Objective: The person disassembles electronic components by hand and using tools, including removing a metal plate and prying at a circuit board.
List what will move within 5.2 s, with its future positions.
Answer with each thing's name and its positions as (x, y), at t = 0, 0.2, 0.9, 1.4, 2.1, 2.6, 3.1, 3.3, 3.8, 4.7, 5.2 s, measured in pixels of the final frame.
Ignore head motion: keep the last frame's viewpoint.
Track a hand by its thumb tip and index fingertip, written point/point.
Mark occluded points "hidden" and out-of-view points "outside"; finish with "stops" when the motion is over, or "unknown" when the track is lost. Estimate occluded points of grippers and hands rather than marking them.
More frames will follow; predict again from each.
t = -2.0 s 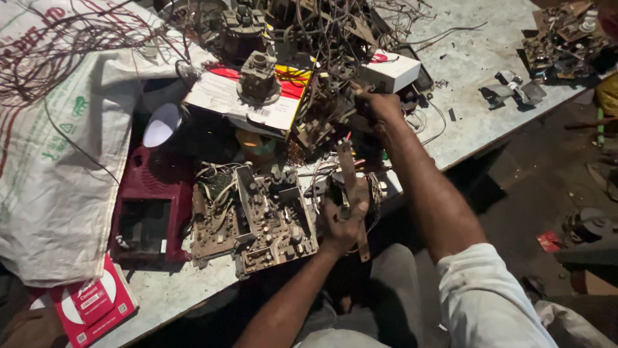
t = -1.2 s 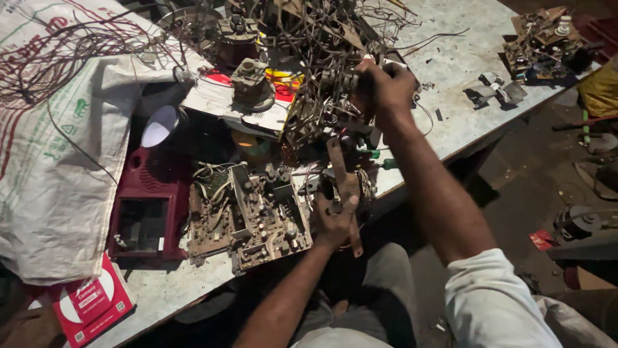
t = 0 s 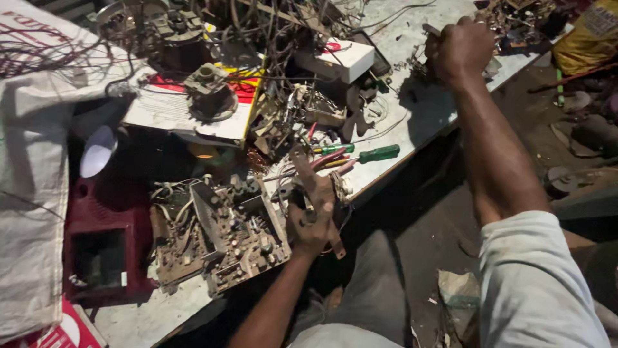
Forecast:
dark deflection yoke coil: (435, 56) (441, 41) (430, 37) (429, 57) stops
rusty flat metal strip: (319, 201) (313, 203) (308, 209) (305, 209) (303, 200) (317, 193) (382, 231) (390, 246) (411, 198) (407, 201) (368, 190)
left hand: (329, 208)/(317, 196) (325, 208)/(315, 197) (319, 213)/(298, 192) (317, 213)/(297, 195) (313, 205)/(300, 210) (324, 199)/(298, 183) (302, 198)/(292, 182) (280, 196)/(296, 177) (281, 197)/(300, 184) (288, 202)/(306, 182) (324, 214)/(314, 190)
right hand: (440, 40)/(448, 37) (459, 37)/(464, 24) (434, 45)/(436, 58) (427, 66)/(439, 53) (369, 210)/(372, 197) (332, 235)/(336, 220) (385, 231)/(381, 226) (395, 239)/(393, 239) (400, 240)/(398, 238) (399, 245)/(397, 242) (376, 257)/(389, 226)

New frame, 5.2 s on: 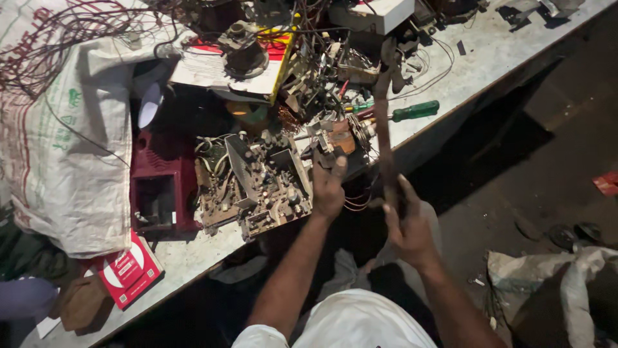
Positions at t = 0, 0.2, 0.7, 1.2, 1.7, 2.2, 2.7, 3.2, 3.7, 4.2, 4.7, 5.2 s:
deflection yoke with copper windings: (336, 141) (335, 142) (342, 143) (345, 139) (342, 138) (347, 140) (346, 137) (345, 135) (346, 130) (348, 125) (356, 125) (359, 125)
rusty flat metal strip: (385, 140) (363, 140) (349, 116) (351, 109) (351, 119) (359, 124) (353, 118) (354, 153) (380, 145) (382, 166) (416, 169) (449, 166)
left hand: (339, 162)/(332, 141) (339, 156)/(349, 150) (344, 155)/(348, 149) (345, 150)/(349, 150) (345, 151)/(345, 157) (347, 152)/(346, 157) (346, 142)/(346, 143) (346, 138)/(344, 150) (340, 128)/(348, 131) (339, 130)/(340, 130) (380, 132)/(350, 106) (376, 155)/(371, 137)
right hand: (388, 208)/(403, 177) (372, 191)/(381, 156) (353, 172)/(365, 136) (355, 176)/(365, 140) (355, 177)/(365, 136) (359, 165)/(376, 133) (353, 168)/(369, 136) (356, 198)/(367, 167) (375, 199)/(391, 169) (375, 207)/(393, 181) (406, 208)/(425, 180) (431, 207)/(454, 180)

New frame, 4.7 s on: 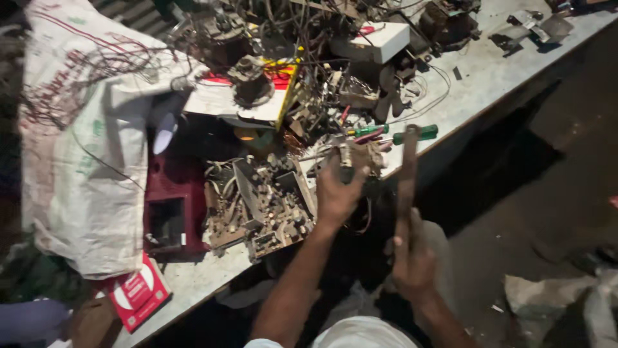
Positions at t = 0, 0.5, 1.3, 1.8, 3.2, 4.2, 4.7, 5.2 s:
deflection yoke with copper windings: (348, 159) (351, 160) (352, 164) (364, 172) (355, 180) (343, 172) (349, 168) (344, 165)
rusty flat metal strip: (407, 198) (437, 195) (402, 195) (411, 197) (378, 178) (413, 234) (412, 242) (424, 262)
left hand: (368, 166)/(342, 142) (367, 186)/(362, 170) (380, 201)/(338, 170) (381, 196)/(347, 161) (347, 185)/(346, 149) (328, 176)/(332, 146) (333, 175)/(336, 145) (331, 172)/(331, 143)
right hand: (399, 236)/(415, 209) (422, 234)/(442, 208) (399, 229)/(404, 210) (404, 225)/(414, 207) (382, 217)/(385, 189) (403, 272)/(420, 244) (406, 270)/(421, 242) (416, 284)/(425, 271)

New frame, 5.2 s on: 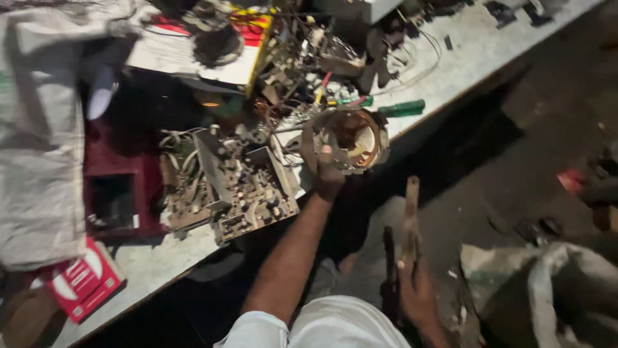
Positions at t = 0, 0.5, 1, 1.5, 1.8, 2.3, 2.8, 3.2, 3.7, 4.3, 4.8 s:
deflection yoke with copper windings: (348, 140) (316, 87) (134, 12) (144, 17) (136, 18) (147, 34) (126, 21) stops
rusty flat metal strip: (410, 242) (408, 233) (416, 219) (410, 216) (400, 218) (400, 226) (396, 227) (397, 219) (377, 150) (375, 151) (374, 144)
left hand: (328, 146)/(327, 112) (304, 102)/(291, 52) outside outside (148, 50)/outside (133, 6)/outside (122, 2)/outside (261, 251)/(251, 239) (279, 298)/(272, 290) (263, 261)/(257, 259) (184, 240)/(167, 237)
right hand: (402, 264)/(410, 250) (392, 256)/(404, 237) (403, 234)/(412, 219) (399, 231)/(409, 216) (396, 231)/(406, 218) (392, 233)/(402, 221) (390, 237)/(399, 225) (391, 245)/(395, 233) (369, 185)/(376, 167) (369, 174)/(383, 150) (365, 173)/(382, 149)

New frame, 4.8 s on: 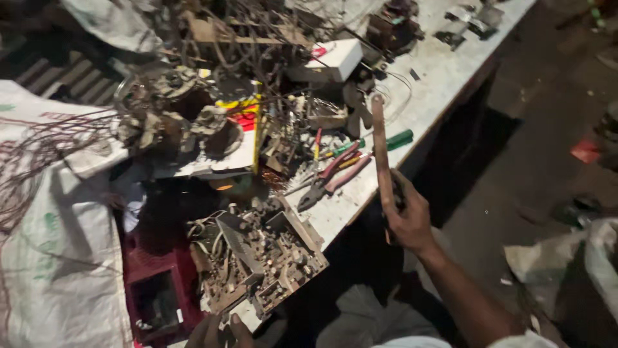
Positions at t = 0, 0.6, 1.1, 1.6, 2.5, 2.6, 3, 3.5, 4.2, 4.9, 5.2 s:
rusty flat metal strip: (383, 169) (409, 163) (391, 113) (358, 116) stops
dusty circuit board with heat sinks: (256, 259) (256, 259) (256, 259) (256, 259) (256, 259) (256, 259) (256, 259) (256, 259) (247, 247) stops
left hand: (238, 312)/(222, 314) (230, 319)/(226, 322) (223, 311)/(214, 311) (227, 312)/(218, 312) (227, 313)/(216, 312) (227, 312)/(218, 313) (229, 308)/(220, 308) (230, 307)/(220, 307) (303, 236)/(281, 224) stops
right hand: (384, 197)/(391, 171) (405, 188)/(418, 167) (388, 124)/(398, 105) (375, 208)/(377, 190) (331, 168)/(346, 148) (341, 171)/(359, 149) (359, 189)/(377, 167) (347, 194)/(367, 172) (351, 187)/(348, 173) (351, 145)/(337, 135) (346, 135)/(345, 133)

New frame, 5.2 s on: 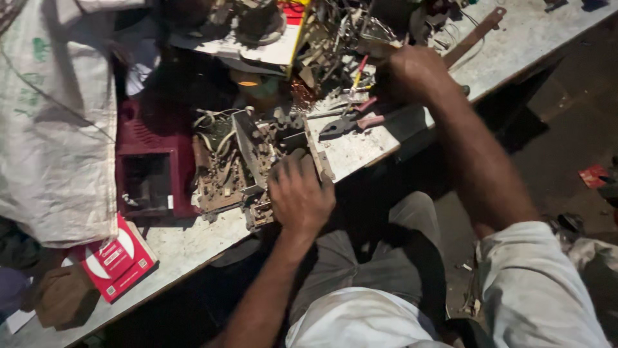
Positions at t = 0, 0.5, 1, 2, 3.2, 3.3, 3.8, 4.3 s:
pink-handled pliers: (353, 120) (353, 120) (353, 120) (369, 116) (439, 59) (486, 3) (433, 168) (373, 168)
small green screwdriver: (383, 98) (389, 123) (395, 151) hidden (377, 76) stops
left hand: (327, 170)/(305, 154) (323, 174)/(306, 156) (316, 178)/(303, 154) (321, 184)/(308, 163) (326, 182)/(306, 162) (328, 183)/(307, 164) (328, 185)/(311, 169) (323, 181)/(307, 167)
right hand: (401, 79)/(400, 76) (406, 66)/(401, 48) (403, 167)/(387, 142) (368, 129)/(368, 108) (437, 61)/(447, 60) (481, 44)/(483, 43) (435, 211)/(417, 161) (397, 181)/(378, 154)

